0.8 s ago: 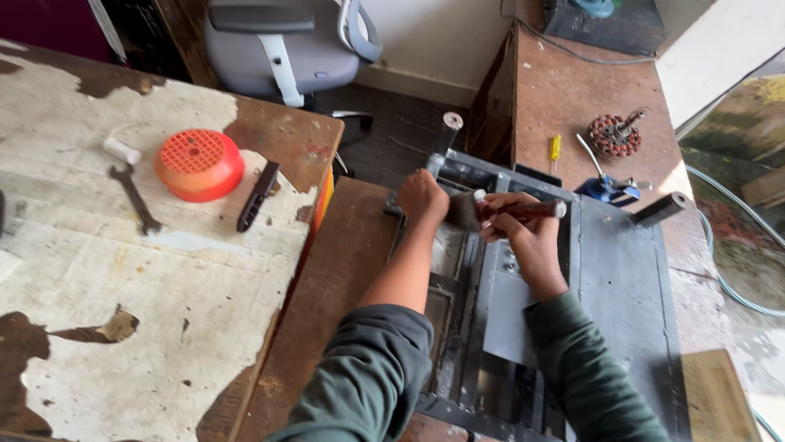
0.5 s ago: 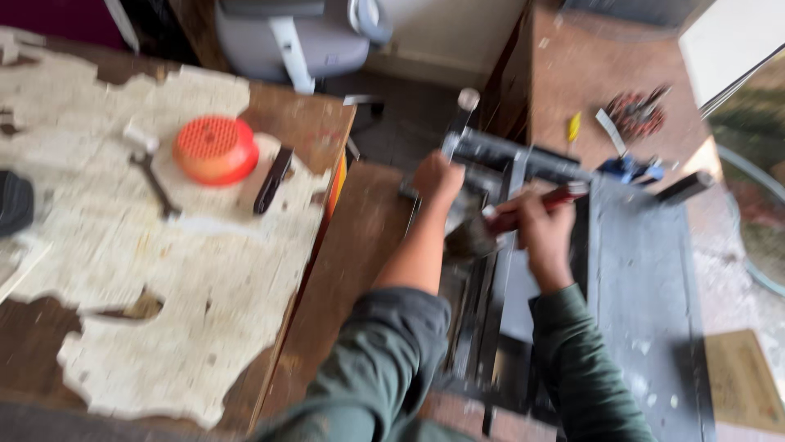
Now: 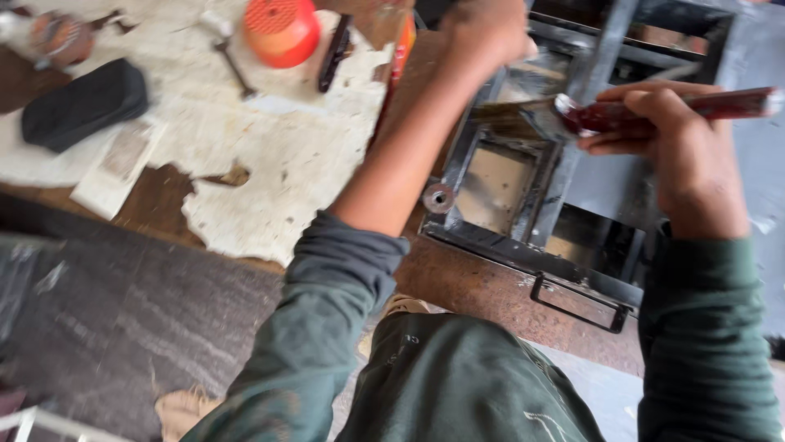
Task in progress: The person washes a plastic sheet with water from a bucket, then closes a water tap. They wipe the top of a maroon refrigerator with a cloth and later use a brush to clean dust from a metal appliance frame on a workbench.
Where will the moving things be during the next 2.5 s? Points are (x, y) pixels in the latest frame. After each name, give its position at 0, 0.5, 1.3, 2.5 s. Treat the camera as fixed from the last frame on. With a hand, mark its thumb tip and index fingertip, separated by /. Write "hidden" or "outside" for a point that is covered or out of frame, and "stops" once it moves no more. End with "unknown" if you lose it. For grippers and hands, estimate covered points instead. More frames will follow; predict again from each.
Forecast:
paintbrush with dark red handle: (617, 115) (542, 171) (569, 104) (549, 150)
left hand: (525, 47)/(507, 33) (500, 63)/(453, 56) outside outside
right hand: (643, 99)/(603, 99) (533, 157)/(512, 164) (570, 87)/(563, 92) (528, 147)/(503, 143)

